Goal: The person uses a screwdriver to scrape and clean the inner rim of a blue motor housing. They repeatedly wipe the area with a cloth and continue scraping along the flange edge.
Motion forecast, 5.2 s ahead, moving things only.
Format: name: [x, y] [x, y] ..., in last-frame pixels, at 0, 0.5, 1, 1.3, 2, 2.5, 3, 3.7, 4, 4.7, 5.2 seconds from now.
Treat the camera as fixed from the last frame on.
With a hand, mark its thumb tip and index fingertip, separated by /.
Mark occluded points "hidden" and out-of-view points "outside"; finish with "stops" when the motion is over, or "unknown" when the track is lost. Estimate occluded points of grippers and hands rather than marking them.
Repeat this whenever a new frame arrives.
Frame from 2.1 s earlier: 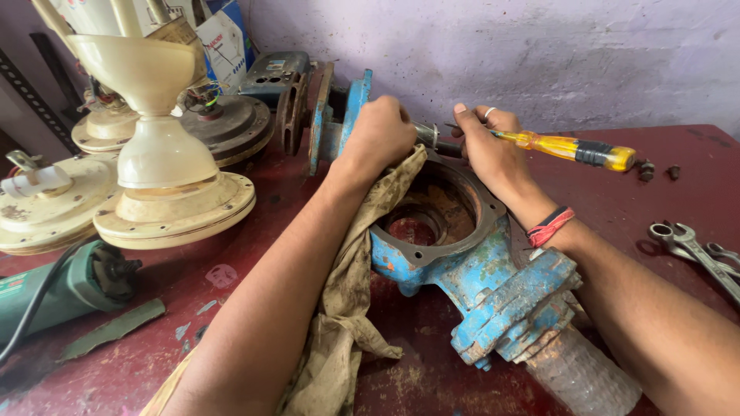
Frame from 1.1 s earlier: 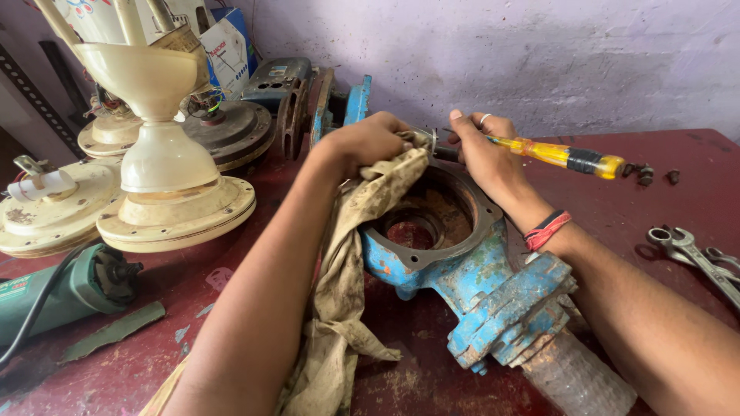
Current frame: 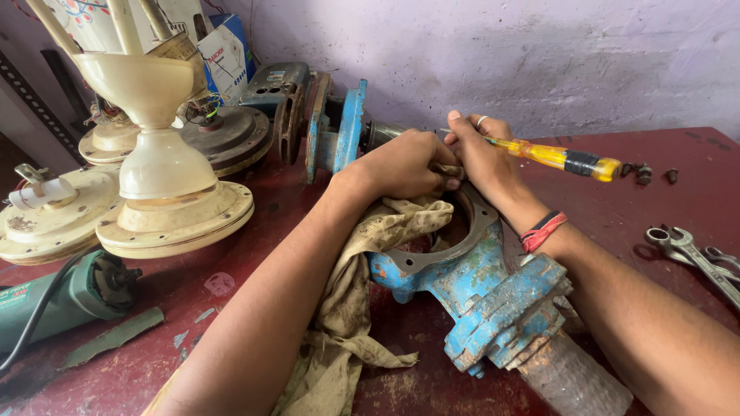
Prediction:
yellow-handled screwdriver: [536, 153] [552, 142] [559, 134] [580, 112] [608, 90] [597, 74] [540, 163] [551, 178] [690, 51] [497, 152] [549, 139]
stained beige cloth: [345, 295] [346, 290] [348, 273] [361, 285] [346, 262] [367, 275] [416, 278] [399, 264] [361, 222] [376, 271] [320, 271]
left hand: [452, 186]/[454, 176] [439, 182]/[439, 156] [428, 109]/[436, 93] [448, 88]/[444, 79] [366, 37]/[391, 68] [417, 58]/[421, 102] [455, 75]/[471, 88] [483, 115]/[494, 140] [386, 11]/[417, 33] [445, 90]/[440, 112] [364, 95]/[341, 109]
right hand: [454, 115]/[454, 143] [494, 91]/[472, 118] [514, 78]/[466, 101] [516, 53]/[463, 64] [508, 31]/[455, 67] [464, 70]/[425, 116] [517, 38]/[483, 67] [481, 76]/[486, 89] outside/[545, 42] [449, 125]/[464, 133] [433, 122]/[424, 148]

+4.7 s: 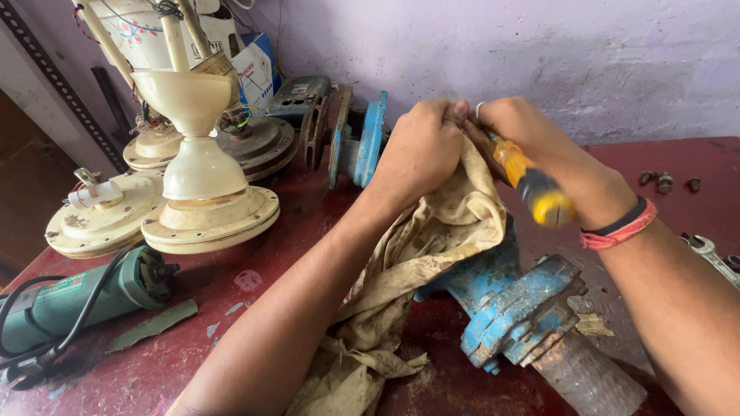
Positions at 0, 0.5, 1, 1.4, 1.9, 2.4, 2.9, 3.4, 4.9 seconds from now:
yellow-handled screwdriver: [511, 159] [562, 147] [591, 104] [579, 93] [519, 79] [474, 82] [477, 104] [490, 109] [482, 116]
stained beige cloth: [393, 272] [340, 269] [340, 305] stops
left hand: [461, 101]/[456, 122] [385, 106]/[363, 119] [402, 110]/[400, 92] [444, 143]/[445, 144] [387, 110]/[383, 132] [349, 138]/[346, 114] stops
right hand: [465, 134]/[480, 142] [449, 131]/[441, 155] [452, 121]/[465, 112] [452, 130]/[452, 127] [452, 109]/[447, 119] [427, 141]/[426, 134] [421, 145]/[424, 143] [438, 155]/[433, 145] [433, 156]/[433, 147]

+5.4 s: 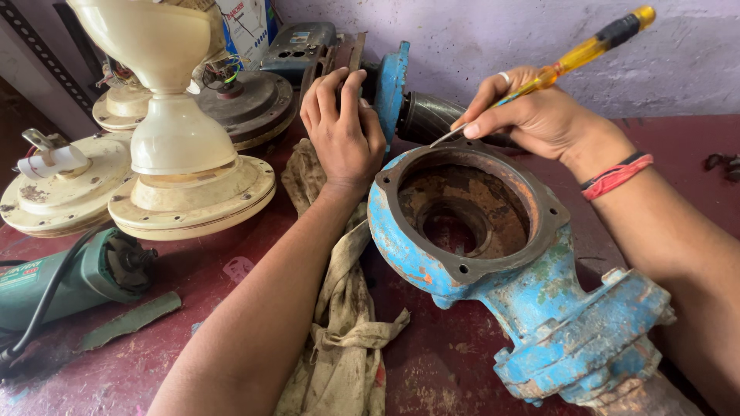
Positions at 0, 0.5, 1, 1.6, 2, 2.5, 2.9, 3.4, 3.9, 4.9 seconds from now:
yellow-handled screwdriver: [547, 76] [536, 84] [536, 83] [529, 90] [529, 87] [542, 82] [541, 86] stops
left hand: [360, 107]/[360, 74] [360, 106]/[359, 74] [361, 108]/[360, 73] [372, 110]/[374, 86] stops
right hand: [468, 130]/[469, 119] [467, 131]/[468, 120] [466, 133]/[465, 123] [464, 135]/[465, 125] [463, 137]/[464, 127] [464, 133]/[465, 121] [462, 135]/[463, 124] [461, 136]/[464, 124] [460, 133]/[462, 124] [456, 139]/[459, 127]

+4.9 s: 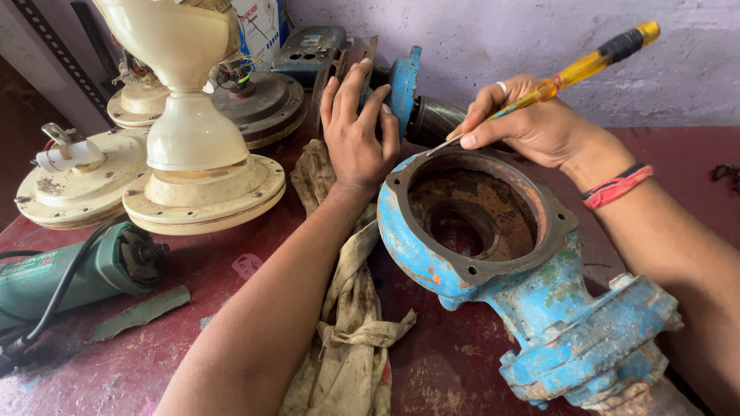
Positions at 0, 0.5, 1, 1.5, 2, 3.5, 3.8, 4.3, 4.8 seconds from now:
left hand: [382, 111]/[385, 90] [383, 111]/[384, 89] [383, 112]/[384, 89] [382, 111]/[384, 89] [383, 112]/[385, 90] [439, 144]/[468, 127] [444, 149]/[471, 144] [445, 148]/[468, 144] [442, 154]/[470, 145]
right hand: [464, 142]/[468, 131] [459, 147]/[463, 136] [462, 143]/[466, 132] [461, 146]/[466, 131] [461, 146]/[463, 135] [459, 153]/[453, 145] stops

